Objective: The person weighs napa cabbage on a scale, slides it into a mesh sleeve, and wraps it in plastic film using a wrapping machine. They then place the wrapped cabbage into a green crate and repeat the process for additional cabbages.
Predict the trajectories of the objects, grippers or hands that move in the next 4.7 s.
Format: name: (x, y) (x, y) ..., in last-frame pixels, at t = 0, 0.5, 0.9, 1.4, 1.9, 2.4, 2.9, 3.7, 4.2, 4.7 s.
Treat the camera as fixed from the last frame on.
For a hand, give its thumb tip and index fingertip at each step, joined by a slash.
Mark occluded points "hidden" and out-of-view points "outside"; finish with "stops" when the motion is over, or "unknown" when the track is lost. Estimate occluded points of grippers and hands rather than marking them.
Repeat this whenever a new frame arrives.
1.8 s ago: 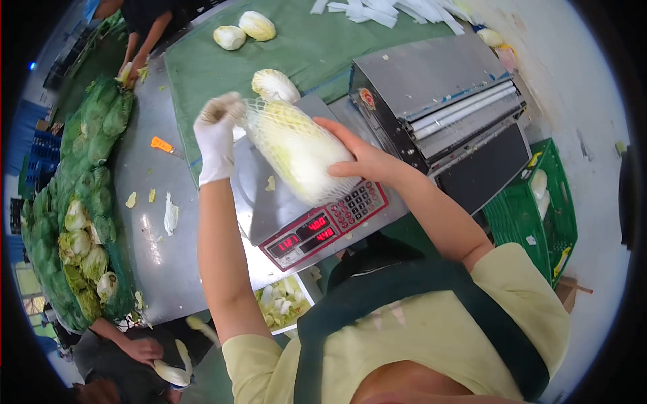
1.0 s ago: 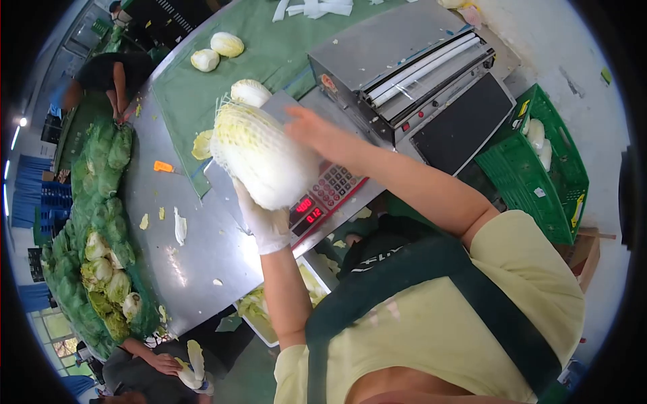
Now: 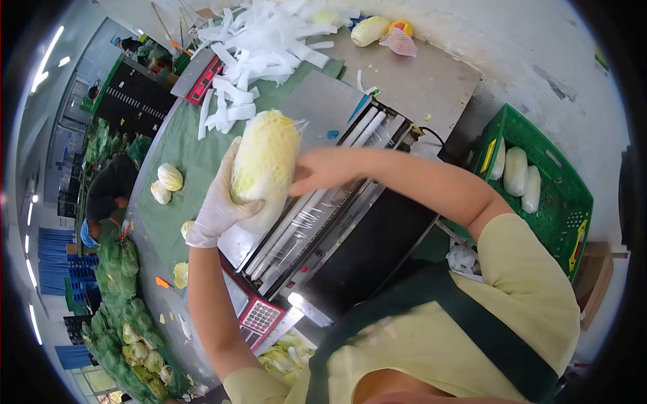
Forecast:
napa cabbage in white mesh sleeve: (265, 167) (276, 173) (276, 172) (276, 172) (276, 172) (282, 176) (281, 172) (358, 238) (385, 246) (402, 284)
sheet of clear plastic film: (311, 217) (311, 217) (311, 217) (322, 197) (325, 213) (284, 174) (286, 178) (357, 230) (382, 237) (401, 270)
left hand: (263, 205)/(241, 142) (276, 215)/(237, 167) (261, 216)/(218, 175) (273, 258)/(256, 262) (223, 338)/(231, 325) (245, 207)/(238, 188) (256, 207)/(238, 199) (353, 289)/(288, 251) (352, 295)/(358, 298) (345, 336)/(356, 336)
right hand: (295, 196)/(299, 180) (287, 146)/(281, 124) (310, 118)/(307, 101) (362, 132)/(357, 128) (449, 81)/(439, 76) (292, 126)/(289, 124) (299, 139)/(303, 119) (414, 217)/(396, 188) (433, 180)/(434, 185) (458, 199)/(459, 204)

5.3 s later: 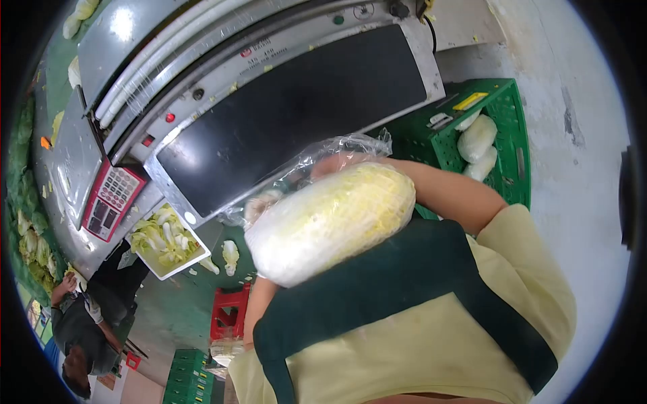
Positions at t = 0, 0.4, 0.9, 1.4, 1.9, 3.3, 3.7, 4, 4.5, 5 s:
napa cabbage in white mesh sleeve: (330, 222) (330, 271) (386, 269) (478, 199) (484, 192) (483, 184) stops
pale yellow napa cabbage: (86, 7) (86, 7) (86, 7) (86, 7) (86, 7) (86, 7) hidden hidden (39, 172) (50, 173)
sheet of clear plastic film: (323, 204) (339, 272) (406, 288) (501, 209) (492, 195) hidden hidden hidden hidden hidden
left hand: (284, 199)/(294, 191) (300, 270)/(314, 264) (330, 218)/(322, 192) (505, 199)/(486, 165) (506, 216)/(509, 185) unknown
right hand: (336, 173)/(331, 170) (332, 209)/(324, 201) (442, 287)/(423, 255) (522, 223)/(505, 192) (508, 197)/(501, 192) (481, 175)/(501, 165) (430, 303)/(448, 300) (440, 287)/(457, 284) (381, 51)/(423, 15) unknown

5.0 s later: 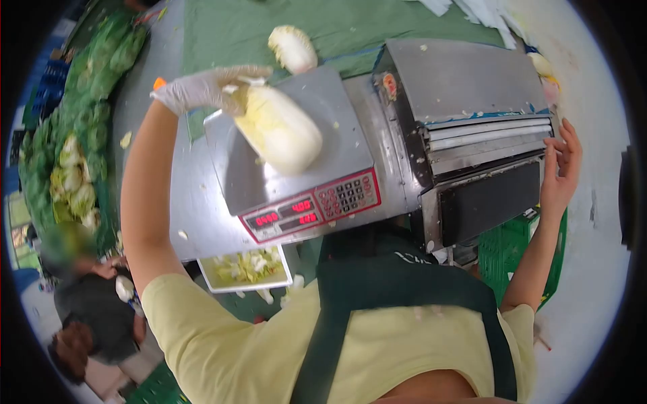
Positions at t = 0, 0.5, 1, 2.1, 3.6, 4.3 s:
pale yellow napa cabbage: (278, 128) (288, 134) (283, 132) (294, 156) stops
white foam mesh sleeve: hidden hidden hidden (562, 57) (373, 335) (390, 301)
left hand: (240, 118)/(268, 76) (214, 154)/(195, 130) (297, 109)/(269, 103) (496, 102)/(500, 60) (331, 338)/(329, 326) (344, 291)/(323, 260)
right hand: (552, 145)/(559, 127) (570, 153)/(576, 138) (564, 201)/(575, 190) (568, 58)/(564, 57) (351, 312)/(340, 296) (372, 232)/(359, 253)

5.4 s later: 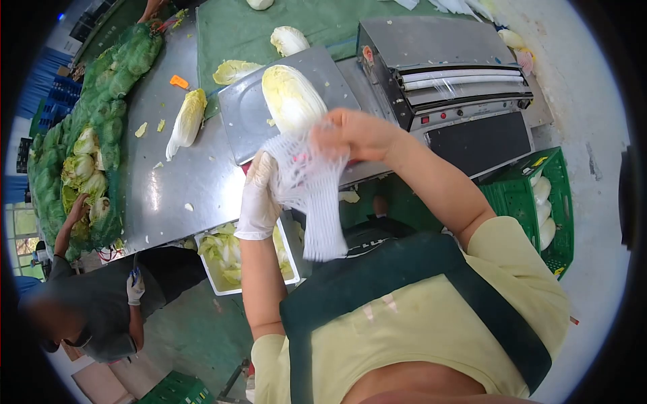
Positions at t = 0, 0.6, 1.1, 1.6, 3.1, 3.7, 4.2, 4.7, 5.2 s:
pale yellow napa cabbage: (294, 101) (294, 101) (294, 101) (283, 109) (293, 104) (304, 111) (294, 109) (294, 111) (289, 107)
white foam mesh sleeve: (311, 187) (325, 182) (310, 200) (261, 123) (264, 114) (279, 64) (264, 73) (271, 63) (268, 63)
torn cabbage leaf pieces: hidden hidden hidden hidden hidden (297, 78) (306, 55) (299, 74) (320, 203)
left hand: (266, 159)/(280, 144) (303, 193)/(312, 168) (294, 175)/(295, 166) (294, 132)/(271, 116) (305, 125)/(272, 109) (293, 78)/(283, 67) (276, 83)/(273, 76) (274, 76)/(276, 66) (270, 77)/(270, 70)
right hand: (313, 142)/(308, 152) (340, 148)/(326, 153) (341, 142)/(338, 133) (291, 80)/(303, 80) (296, 64)/(301, 67) (300, 80)/(305, 83) (308, 70)/(303, 69) (293, 93)/(301, 85) (321, 194)/(325, 181)

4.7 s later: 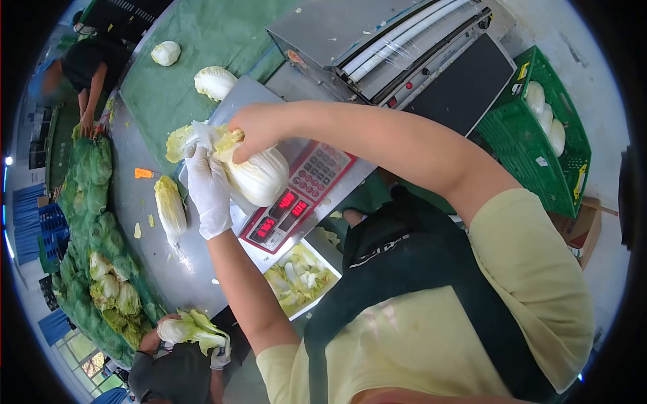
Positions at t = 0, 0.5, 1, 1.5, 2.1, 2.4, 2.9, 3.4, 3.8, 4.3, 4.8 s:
pale yellow napa cabbage: (253, 168) (246, 164) (246, 163) (240, 159) (235, 159) (246, 161) (246, 160) (246, 160) (246, 160) (246, 160) (241, 169)
white foam mesh sleeve: (200, 138) (198, 140) (195, 178) (222, 188) (282, 261) (275, 288) (295, 301) (312, 272) (315, 241) (284, 196) (246, 183)
torn cabbage leaf pieces: (233, 137) (324, 246) (250, 103) (213, 99) (220, 319) hidden hidden hidden hidden hidden hidden
left hand: (211, 150)/(208, 137) (208, 154)/(205, 143) (219, 173)/(203, 169) (253, 180)/(231, 178) (299, 260)/(287, 254) (287, 285)/(275, 278) (286, 310)/(280, 297) (293, 274)/(297, 252) (294, 260)/(292, 223) (265, 223)/(249, 208) (202, 192)/(208, 174)
right hand: (238, 162)/(243, 142) (319, 242)/(317, 226) (247, 132)/(265, 121) (209, 105)/(217, 99) (193, 279)/(168, 257) (202, 138)/(201, 130) (256, 330)/(242, 312) (300, 225)/(295, 232) (329, 218)/(318, 221) (300, 174)/(293, 159) (242, 135)/(243, 147)

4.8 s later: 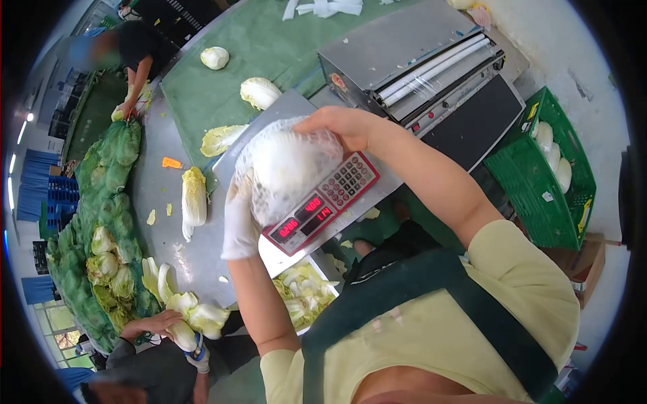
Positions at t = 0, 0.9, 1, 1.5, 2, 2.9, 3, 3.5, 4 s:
pale yellow napa cabbage: (283, 162) (271, 140) (277, 146) (269, 219) (274, 275) (288, 278) (298, 278) (312, 277) (318, 269)
white foam mesh sleeve: (288, 172) (270, 143) (276, 147) (271, 224) (282, 299) (286, 306) (293, 307) (308, 276) (314, 272)
left hand: (247, 171)/(253, 159) (255, 165)/(251, 157) (264, 177)/(253, 171) (235, 234)/(259, 207) (257, 285)/(268, 257) (283, 317)/(267, 276) (289, 319)/(267, 279) (316, 324)/(279, 282) (316, 297)/(290, 263)
right hand: (295, 128)/(292, 140) (281, 108)/(281, 120) (281, 108)/(281, 121) (259, 188)/(268, 184) (316, 291)/(306, 280) (302, 313)/(301, 301) (312, 316)/(304, 307) (325, 248)/(310, 201) (320, 243)/(326, 231)

